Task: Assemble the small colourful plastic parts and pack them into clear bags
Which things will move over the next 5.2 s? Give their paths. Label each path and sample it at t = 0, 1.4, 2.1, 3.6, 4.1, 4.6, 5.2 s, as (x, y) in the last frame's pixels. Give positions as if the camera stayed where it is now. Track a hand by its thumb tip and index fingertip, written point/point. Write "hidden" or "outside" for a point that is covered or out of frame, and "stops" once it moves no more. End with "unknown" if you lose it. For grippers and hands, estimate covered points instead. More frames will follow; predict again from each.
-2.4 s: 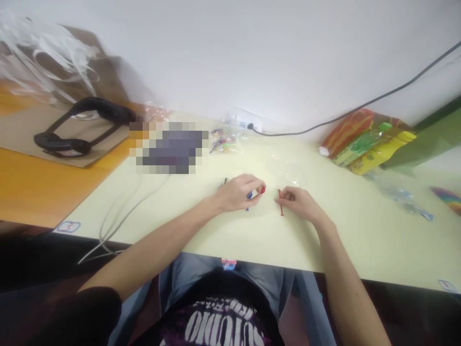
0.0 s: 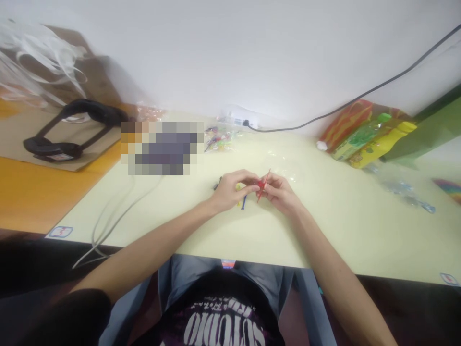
red plastic stick: (263, 185) (262, 185) (261, 186) (254, 193) stops
red round plastic piece: (260, 185) (259, 184) (259, 186) (253, 192) stops
clear plastic bag: (281, 164) (281, 164) (281, 164) (281, 164) (281, 163) (274, 167) (251, 168)
left hand: (260, 188)/(262, 184) (258, 188)/(260, 183) (258, 189)/(260, 184) (230, 158)/(235, 164) (226, 154)/(232, 161) (226, 155)/(232, 160) (233, 161)/(239, 168)
right hand: (264, 186)/(263, 186) (263, 185)/(262, 186) (261, 186)/(262, 188) (287, 173)/(289, 172) (291, 178)/(291, 177) (287, 174)/(285, 174) (270, 179)/(266, 179)

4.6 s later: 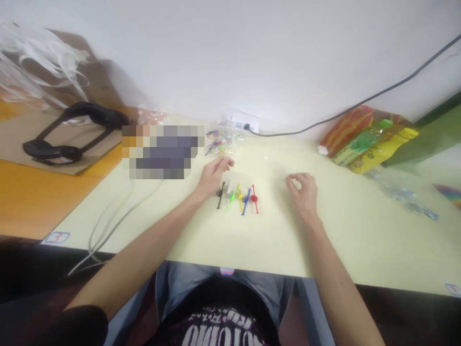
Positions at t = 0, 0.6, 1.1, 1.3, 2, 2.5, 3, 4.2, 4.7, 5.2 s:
black plastic stick: (220, 195) (220, 195) (220, 195) (220, 195) (220, 195) (220, 195) (234, 193) (260, 182) (250, 174) (244, 190)
clear plastic bag: (276, 173) (253, 175) (255, 166) (254, 166) (253, 165) (237, 148) (234, 162) (220, 191) (223, 187) (220, 183)
left hand: (227, 160)/(234, 165) (234, 166)/(240, 174) (237, 174)/(240, 163) (236, 175)/(239, 156) (238, 177)/(236, 147) (224, 162)/(218, 136) (218, 172)/(216, 146) (228, 212)/(234, 207) (238, 194)/(229, 196) (230, 186)/(225, 187)
right hand: (289, 179)/(287, 180) (271, 185)/(267, 185) (272, 185)/(272, 178) (275, 182)/(279, 172) (277, 179)/(280, 176) (247, 190)/(249, 181) (229, 208)/(223, 197) (260, 187)/(255, 179) (250, 180)/(247, 166) (253, 190)/(247, 192)

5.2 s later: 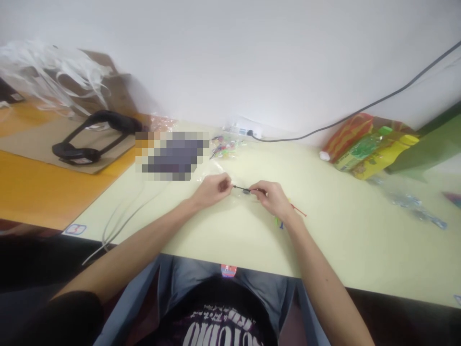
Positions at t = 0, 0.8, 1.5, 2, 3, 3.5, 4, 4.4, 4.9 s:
red plastic stick: (298, 210) (298, 210) (298, 210) (298, 210) (298, 210) (298, 210) (289, 206) (290, 199) (238, 190)
red round plastic piece: (290, 207) (290, 207) (290, 207) (290, 207) (290, 207) (290, 207) (289, 207) (291, 199) (239, 191)
black plastic stick: (245, 190) (235, 193) (237, 194) (236, 192) (230, 188) stops
clear plastic bag: (223, 183) (223, 188) (224, 192) (225, 192) (237, 201) (238, 198) (239, 196) stops
left hand: (232, 188)/(228, 188) (234, 191)/(228, 189) (235, 190)/(228, 190) (238, 195)/(229, 195) (236, 221)/(249, 190) (236, 216)/(245, 183) (234, 213)/(242, 178) (232, 211)/(238, 171) (232, 211)/(238, 169)
right hand: (254, 192)/(248, 194) (241, 194)/(242, 197) (242, 194)/(241, 196) (242, 192)/(244, 196) (247, 192)/(247, 193) (257, 184)/(262, 186) (302, 215)/(301, 217) (303, 209)/(303, 210) (252, 196)/(253, 200)

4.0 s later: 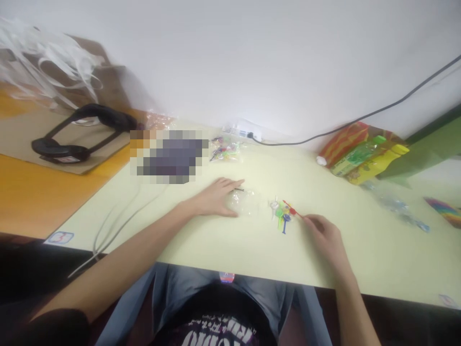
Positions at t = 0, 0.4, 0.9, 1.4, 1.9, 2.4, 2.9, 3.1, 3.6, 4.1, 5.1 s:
red plastic stick: (293, 211) (296, 205) (243, 195) (235, 193) stops
red round plastic piece: (292, 211) (296, 205) (243, 195) (233, 192) stops
blue plastic stick: (286, 220) (286, 220) (286, 220) (286, 220) (286, 220) (285, 221) (294, 199) (277, 202) (247, 202) (236, 202) (231, 202)
left hand: (238, 218)/(245, 182) (236, 216)/(242, 174) (236, 216)/(242, 173) (237, 217)/(243, 174) (237, 215)/(243, 177) stops
right hand: (305, 220)/(303, 221) (308, 214)/(307, 216) (256, 201)/(256, 205) (243, 196)/(241, 196) (281, 206)/(292, 201) (286, 222)/(289, 223) (295, 206)/(296, 199) (285, 204)/(282, 202) (256, 201)/(251, 204) (247, 202)/(244, 203) (238, 206)/(235, 206)

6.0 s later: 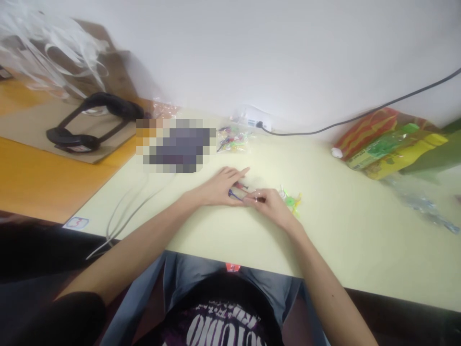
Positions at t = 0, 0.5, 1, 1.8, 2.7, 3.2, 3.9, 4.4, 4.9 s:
green plastic stick: (290, 202) (292, 200) (294, 198) (298, 204) (309, 202) (309, 204) (244, 193) (236, 191) (235, 192)
right hand: (247, 200)/(242, 203) (265, 196)/(261, 196) (289, 199)/(292, 195) (307, 211)/(307, 213) (319, 210)/(319, 211) (322, 212)/(321, 208) (258, 193)/(256, 197) (246, 192)/(241, 192) (277, 192)/(284, 197)

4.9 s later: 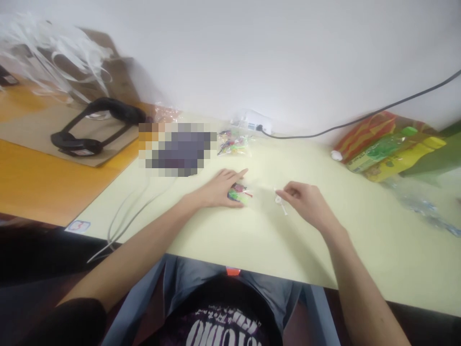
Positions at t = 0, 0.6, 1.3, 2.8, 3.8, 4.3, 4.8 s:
yellow plastic stick: (298, 201) (298, 202) (256, 193) (242, 194) stops
white plastic stick: (279, 200) (279, 200) (279, 200) (279, 200) (257, 191) (246, 189) hidden
right hand: (278, 195)/(285, 201) (309, 214)/(307, 218) (273, 199)/(269, 203) (292, 212)/(303, 203) (271, 194)/(269, 197) (252, 184)/(249, 186) (256, 187)/(255, 181)

